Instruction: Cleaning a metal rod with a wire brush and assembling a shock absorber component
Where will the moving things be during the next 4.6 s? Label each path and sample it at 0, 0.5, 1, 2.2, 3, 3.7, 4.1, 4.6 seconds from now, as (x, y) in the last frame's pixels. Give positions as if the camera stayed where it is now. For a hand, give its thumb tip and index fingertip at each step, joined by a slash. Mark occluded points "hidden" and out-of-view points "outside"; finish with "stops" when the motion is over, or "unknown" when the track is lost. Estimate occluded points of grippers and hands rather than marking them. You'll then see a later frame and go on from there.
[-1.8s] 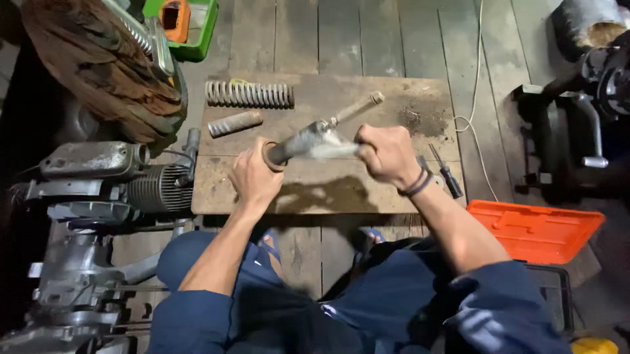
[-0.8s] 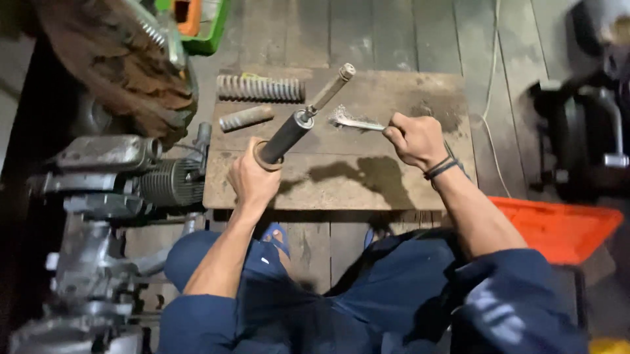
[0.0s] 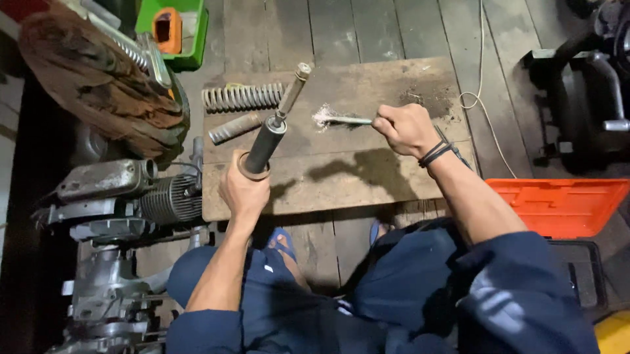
shock absorber damper with metal rod: (275, 128) (283, 117) (318, 139) (281, 118) (285, 110) (285, 112) (295, 119) (293, 122)
wire brush with red handle: (356, 121) (378, 101) (419, 79) (338, 130) (359, 119) (347, 112) (349, 120) (358, 121)
left hand: (264, 167)/(251, 162) (275, 164)/(263, 159) (304, 168)/(285, 154) (252, 158)/(240, 148) (264, 157)/(249, 146) (259, 156)/(245, 148) (267, 162)/(251, 150) (264, 165)/(250, 154)
right hand: (374, 121)/(388, 123) (394, 103)/(403, 115) (430, 78)/(410, 112) (352, 134)/(361, 147) (360, 121)/(373, 125) (363, 115)/(376, 122) (362, 122)/(372, 124) (374, 123)/(383, 131)

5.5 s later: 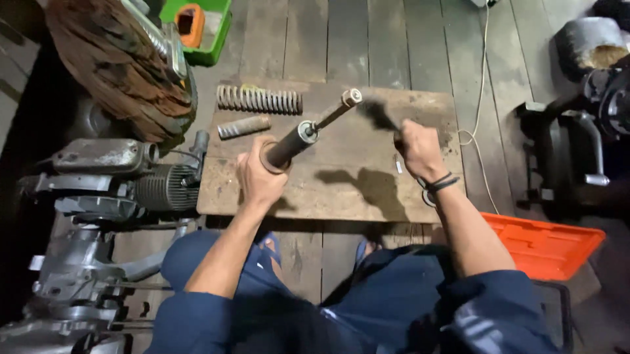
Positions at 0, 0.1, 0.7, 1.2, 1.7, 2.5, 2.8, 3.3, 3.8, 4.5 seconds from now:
shock absorber damper with metal rod: (303, 136) (304, 136) (317, 146) (323, 153) (313, 153) (305, 139) (299, 144) (290, 138) (277, 120) (304, 161)
wire brush with red handle: (388, 123) (393, 113) (420, 124) (364, 154) (350, 155) (374, 151) (362, 139) (351, 137) (356, 148) (390, 127)
left hand: (289, 166)/(276, 146) (296, 166)/(283, 144) (310, 176)/(295, 158) (296, 191)/(291, 170) (293, 189)/(287, 169) (288, 184)/(281, 166) (285, 187)/(279, 167) (263, 174)/(250, 157) (249, 157)/(238, 146) (313, 196)/(307, 183)
right hand: (404, 129)/(403, 144) (411, 121)/(404, 138) (435, 124)/(407, 144) (381, 156)/(383, 150) (368, 156)/(373, 153) (390, 150)/(394, 150) (375, 140)/(396, 140) (368, 143)/(386, 144) (370, 152)/(388, 157) (405, 136)/(422, 145)

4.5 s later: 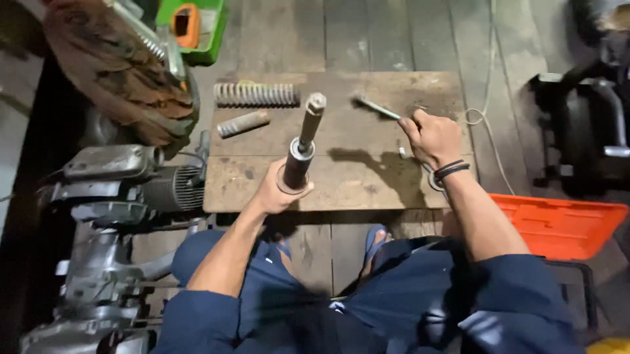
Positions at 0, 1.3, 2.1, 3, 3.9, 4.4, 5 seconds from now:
shock absorber damper with metal rod: (301, 153) (339, 131) (327, 140) (326, 136) (317, 148) (325, 144) (332, 138)
wire brush with red handle: (388, 112) (388, 100) (364, 105) (455, 121) (455, 145) (458, 153) (458, 153)
small thin metal pick: (402, 150) (402, 150) (402, 150) (402, 150) (402, 150) (386, 145) (364, 137)
left hand: (312, 188)/(305, 175) (335, 178)/(323, 157) (335, 172)/(321, 146) (336, 149)/(326, 128) (330, 157)/(314, 150) (332, 160)/(324, 137) (339, 149)/(330, 136)
right hand: (404, 120)/(422, 128) (337, 144)/(356, 135) (326, 147)/(346, 134) (461, 144)/(475, 138) (469, 150)/(488, 144) (413, 145)/(416, 144) (372, 136)/(375, 132)

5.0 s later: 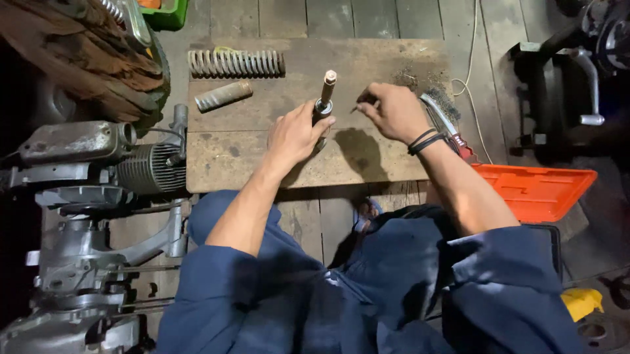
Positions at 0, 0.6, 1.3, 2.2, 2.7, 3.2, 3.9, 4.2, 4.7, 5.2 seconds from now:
small thin metal pick: (355, 108) (331, 116) (333, 126) (333, 129) (332, 130) (330, 131) (328, 133) stops
left hand: (331, 121)/(320, 107) (325, 124)/(321, 98) (325, 125)/(325, 97) (324, 125)/(323, 97) (325, 121)/(316, 99) (325, 120)/(315, 99) (325, 117)/(310, 99) (322, 113)/(310, 90) (324, 115)/(313, 92) (325, 117)/(316, 93)
right hand: (363, 107)/(365, 103) (337, 116)/(341, 114) (344, 132)/(347, 131) (343, 129)/(347, 128) (342, 132)/(344, 130) (337, 123)/(337, 120) (332, 139)/(335, 133) (338, 133)/(340, 128) (338, 130)/(341, 128) (344, 133)/(334, 128)

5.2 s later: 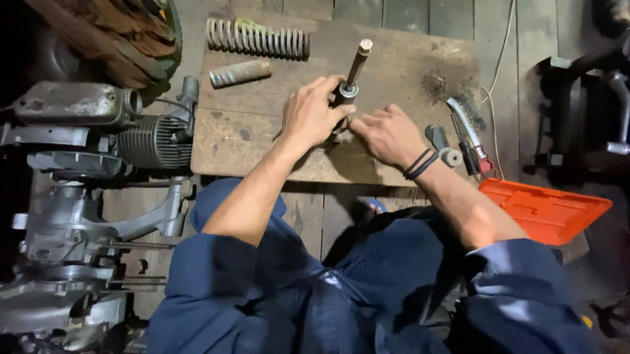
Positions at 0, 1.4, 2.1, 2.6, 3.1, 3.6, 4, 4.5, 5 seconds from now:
shock absorber damper with metal rod: (346, 93) (347, 91) (348, 93) (335, 92) (335, 97) (342, 100) (345, 99) (346, 94) (365, 91)
small thin metal pick: (345, 126) (352, 122) (352, 122) (345, 124) (348, 130) (349, 125) (356, 121) (366, 116) (368, 122)
left hand: (352, 112)/(346, 85) (351, 108)/(344, 81) (354, 112)/(345, 83) (340, 109)/(333, 86) (339, 111)/(333, 87) (344, 114)/(340, 89) (352, 116)/(346, 91) (357, 110)/(333, 93) (376, 109)/(362, 89)
right hand: (366, 131)/(356, 124) (375, 121)/(363, 116) (366, 123)/(368, 122) (353, 124)/(358, 121) (358, 132)/(362, 131) (358, 129)/(366, 127) (354, 129)/(362, 127) (375, 118)/(380, 119) (374, 127)/(382, 125)

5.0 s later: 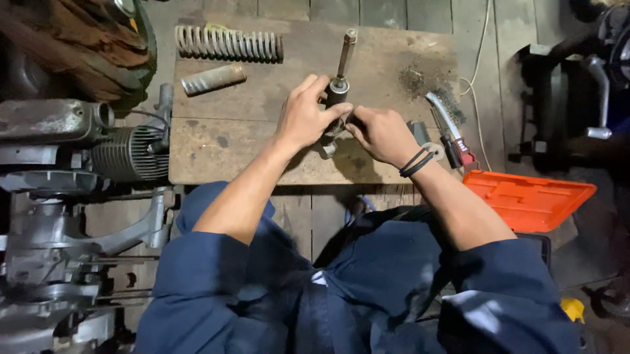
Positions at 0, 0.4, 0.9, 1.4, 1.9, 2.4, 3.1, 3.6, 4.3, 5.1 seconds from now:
shock absorber damper with metal rod: (338, 91) (328, 90) (335, 97) (336, 109) (332, 107) (337, 114) (335, 106) (342, 99) (343, 96) (347, 101)
small thin metal pick: (345, 122) (346, 121) (340, 128) (359, 115) (357, 115) (356, 115) (351, 118) hidden hidden hidden
left hand: (350, 109)/(334, 90) (341, 107)/(325, 90) (345, 115)/(333, 90) (344, 125)/(338, 97) (338, 124)/(333, 99) (342, 131)/(341, 103) (341, 124)/(337, 90) (344, 117)/(341, 85) (344, 114)/(340, 85) (347, 118)/(345, 86)
right hand: (351, 127)/(360, 124) (347, 123)/(354, 123) (346, 131)/(358, 128) (366, 124)/(377, 116) (357, 125)/(358, 126) (362, 120)/(369, 118) (356, 124)/(359, 119) (351, 123)/(359, 118) (342, 116)/(355, 114) (350, 121)/(359, 123)

